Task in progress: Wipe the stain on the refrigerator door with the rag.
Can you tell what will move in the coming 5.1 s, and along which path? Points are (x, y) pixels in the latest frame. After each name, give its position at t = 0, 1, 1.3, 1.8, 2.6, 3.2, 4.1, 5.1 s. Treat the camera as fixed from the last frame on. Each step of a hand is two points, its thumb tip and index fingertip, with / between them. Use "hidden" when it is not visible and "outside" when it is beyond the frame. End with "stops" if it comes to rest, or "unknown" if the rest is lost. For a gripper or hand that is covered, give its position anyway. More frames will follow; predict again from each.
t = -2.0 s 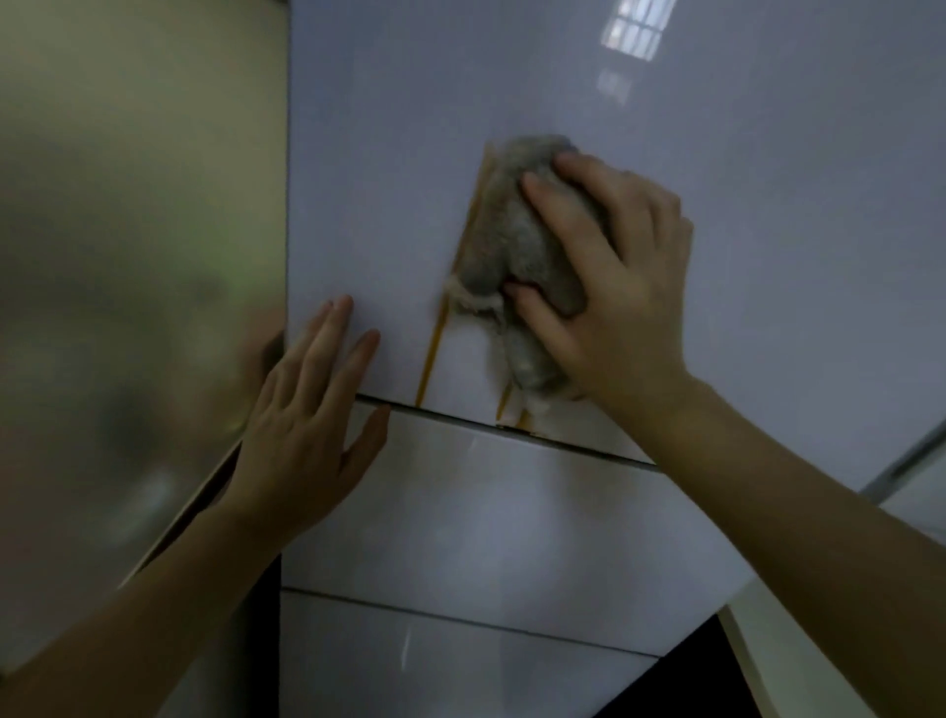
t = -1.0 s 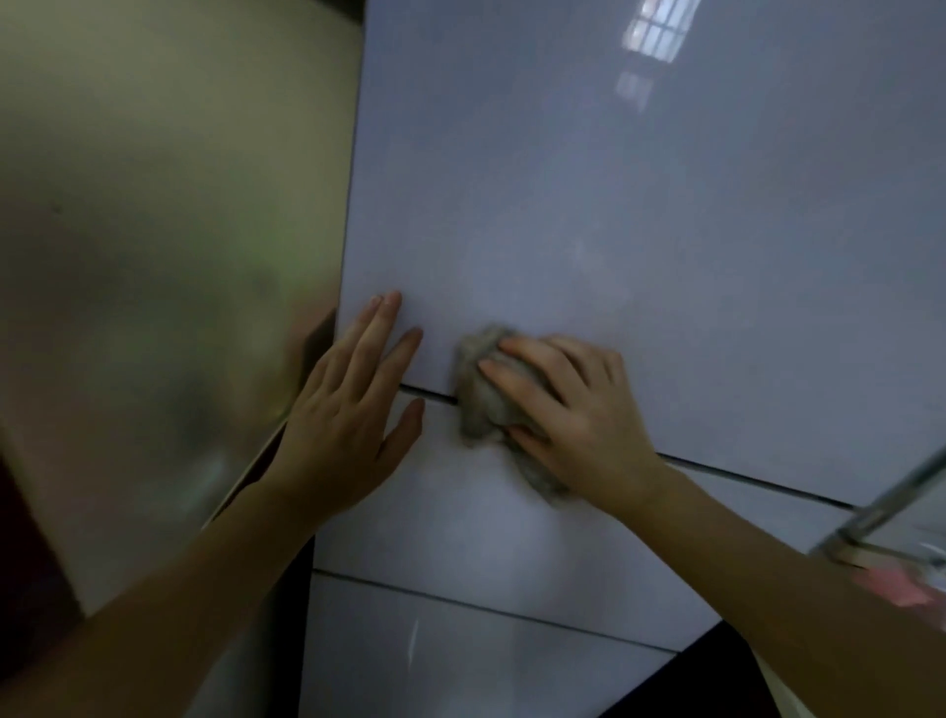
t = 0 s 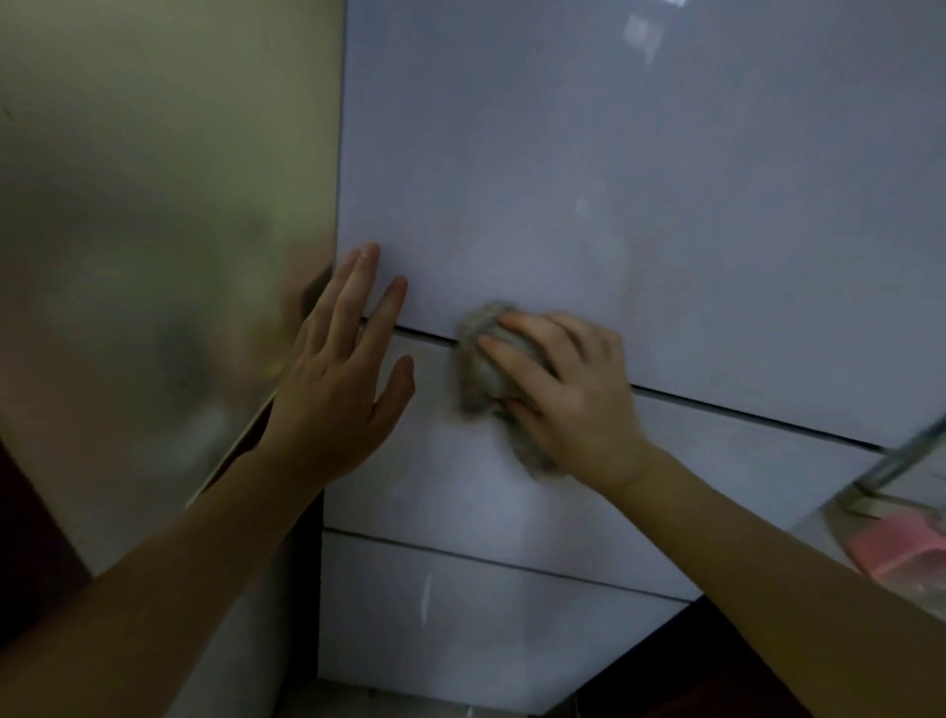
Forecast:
gray rag: (507, 382) (509, 384) (681, 375) (544, 368) (729, 350) (795, 419) (759, 341) (831, 265)
left hand: (405, 348)/(390, 276) (411, 353)/(393, 278) (456, 326)/(446, 240) (450, 257)/(440, 158) (476, 261)/(460, 161) (665, 282)/(682, 193) (646, 283)/(680, 193) (658, 102)/outside
right hand: (501, 370)/(495, 327) (501, 372)/(499, 325) (680, 370)/(706, 310) (540, 347)/(521, 309) (710, 342)/(739, 276) (771, 408)/(785, 363) (746, 331)/(723, 300) (808, 251)/(806, 194)

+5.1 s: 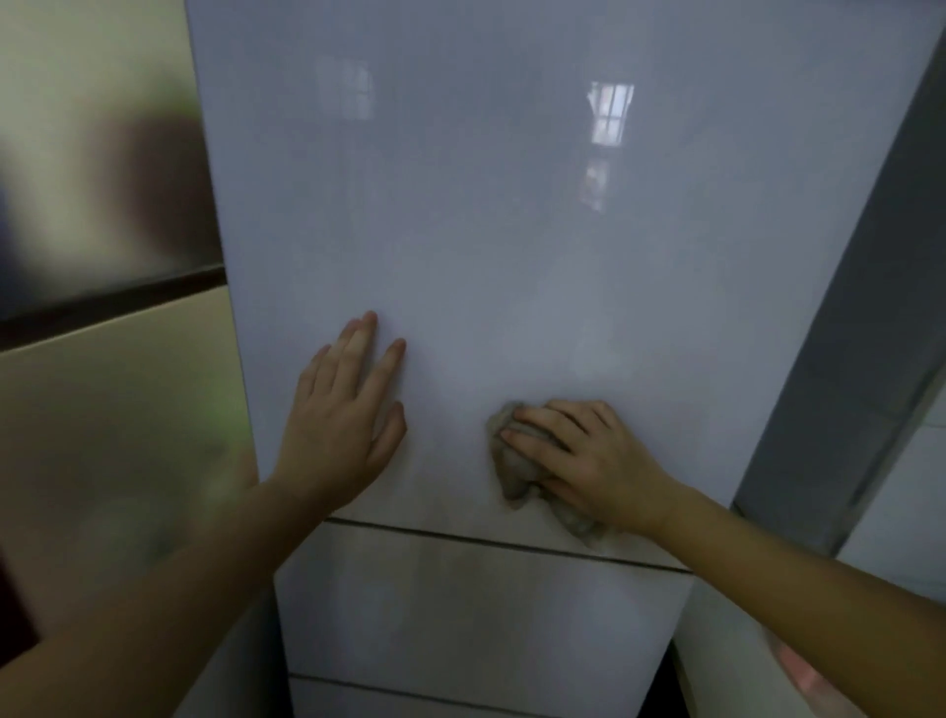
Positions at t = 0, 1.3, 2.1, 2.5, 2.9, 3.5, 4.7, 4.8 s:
gray rag: (540, 465) outside outside outside outside outside outside outside
left hand: (395, 402)/(387, 342) (301, 78)/(285, 11) (290, 120)/(266, 45) (289, 123)/(271, 58) (289, 121)/(269, 48) (288, 123)/(271, 53) (299, 119)/(268, 46) (304, 116)/(270, 50)
right hand: (529, 455)/(513, 424) outside outside outside outside outside outside outside

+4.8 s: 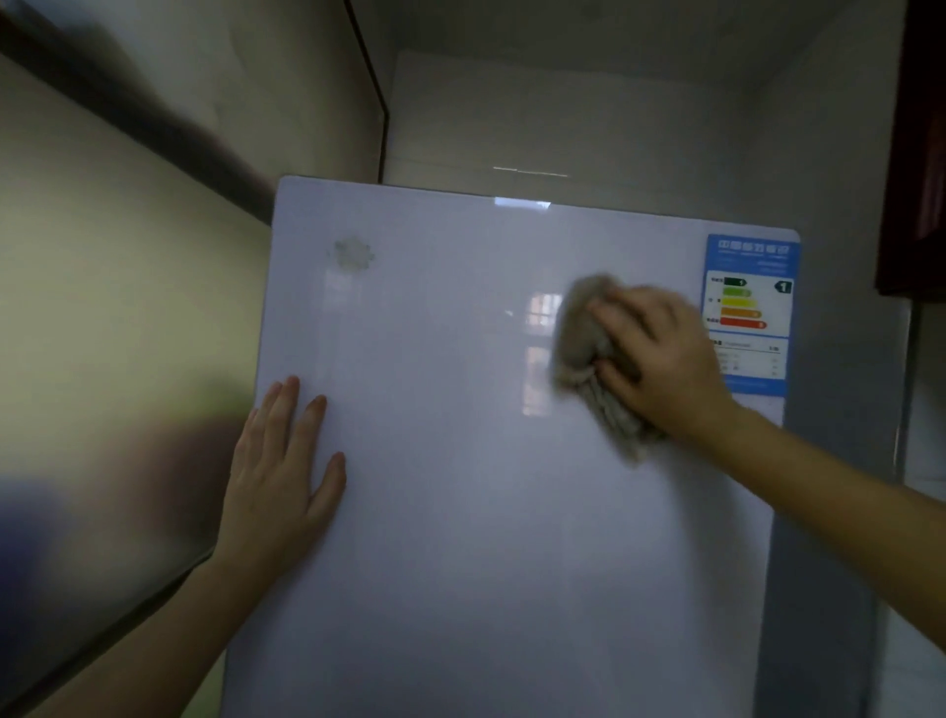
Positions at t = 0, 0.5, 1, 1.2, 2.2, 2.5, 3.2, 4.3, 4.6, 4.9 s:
gray rag: (602, 360) (669, 406) (713, 460) (721, 463) (612, 614) (632, 411) (582, 466) (451, 478) (418, 481) (407, 540)
left hand: (337, 454)/(314, 399) (455, 484)/(438, 425) (462, 486)/(444, 428) (462, 486)/(443, 427) (459, 487)/(441, 427) (456, 486)/(441, 428) (450, 487)/(441, 430) (326, 529)/(313, 471) stops
right hand: (597, 345)/(602, 297) (662, 396)/(674, 345) (704, 448)/(711, 398) (713, 454)/(725, 403) (606, 611)/(585, 584) (632, 406)/(646, 352) (581, 461)/(584, 408) (452, 468)/(444, 424) (419, 472)/(415, 424) (404, 530)/(387, 495)

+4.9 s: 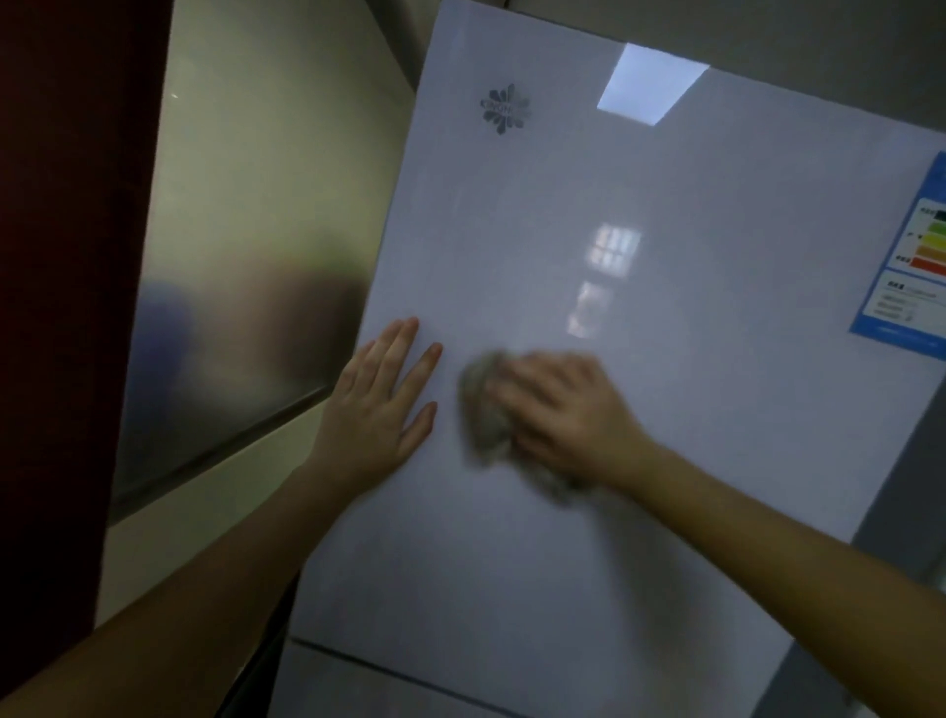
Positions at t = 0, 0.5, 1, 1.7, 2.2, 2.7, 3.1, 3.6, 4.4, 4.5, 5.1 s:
gray rag: (510, 422) (444, 491) (431, 375) (432, 516) (421, 613) (438, 576) (408, 491) (448, 481) (417, 454) (383, 506) (484, 527)
left hand: (430, 396)/(427, 339) (367, 471)/(352, 419) (356, 522)/(339, 465) (359, 564)/(340, 504) (356, 571)/(339, 514) (346, 592)/(336, 534) (336, 611)/(330, 555) (331, 624)/(328, 567) (333, 629)/(325, 569) (327, 634)/(320, 574) (369, 611)/(367, 561)
right hand: (508, 412)/(496, 376) (438, 476)/(418, 457) (437, 368)/(433, 320) (437, 511)/(433, 474) (425, 603)/(411, 574) (441, 565)/(436, 531) (407, 491)/(410, 439) (447, 478)/(454, 431) (415, 455)/(421, 404) (383, 506)/(382, 456) (485, 520)/(491, 479)

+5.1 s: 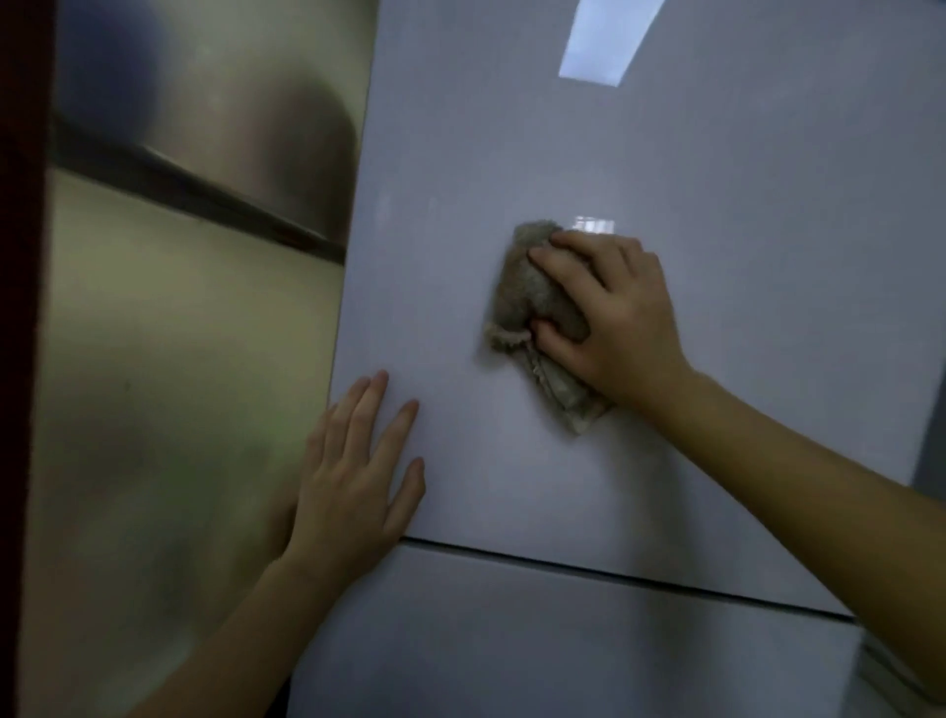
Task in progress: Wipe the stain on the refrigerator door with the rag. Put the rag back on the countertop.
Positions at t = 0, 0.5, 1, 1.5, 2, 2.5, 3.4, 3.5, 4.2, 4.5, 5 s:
gray rag: (542, 318) (613, 378) (605, 566) (796, 334) (797, 503) (883, 159) outside hidden hidden hidden hidden
left hand: (415, 453)/(404, 399) (444, 444)/(424, 388) (454, 439)/(425, 381) (630, 376)/(611, 311) (615, 380)/(601, 320) (611, 387)/(595, 332) outside outside unknown
right hand: (542, 311)/(544, 248) (609, 372)/(611, 317) (597, 558)/(574, 527) (791, 328)/(826, 260) (787, 497)/(794, 442) (873, 155)/(926, 77) outside outside unknown

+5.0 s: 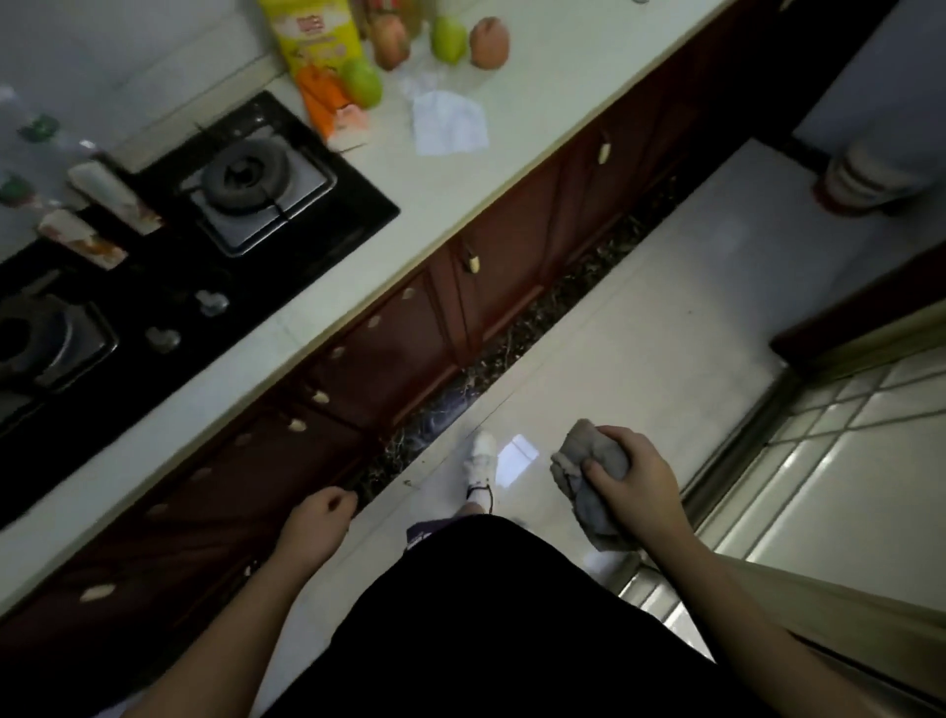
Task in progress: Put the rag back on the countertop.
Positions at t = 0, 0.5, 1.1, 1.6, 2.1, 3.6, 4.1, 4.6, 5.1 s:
gray rag: (594, 480) (754, 420) (838, 256) (916, 160) outside outside outside outside outside
left hand: (355, 497)/(354, 521) (555, 299)/(541, 316) (633, 203)/(625, 217) (697, 133)/(692, 144) (800, 10)/(793, 23) (677, 50)/(683, 77) (679, 50)/(683, 81) (678, 63)/(686, 81) (672, 59)/(675, 89)
right hand: (587, 465)/(590, 434) (752, 410)/(776, 398) (839, 242)/(854, 234) (914, 151)/(928, 143) outside outside outside outside outside

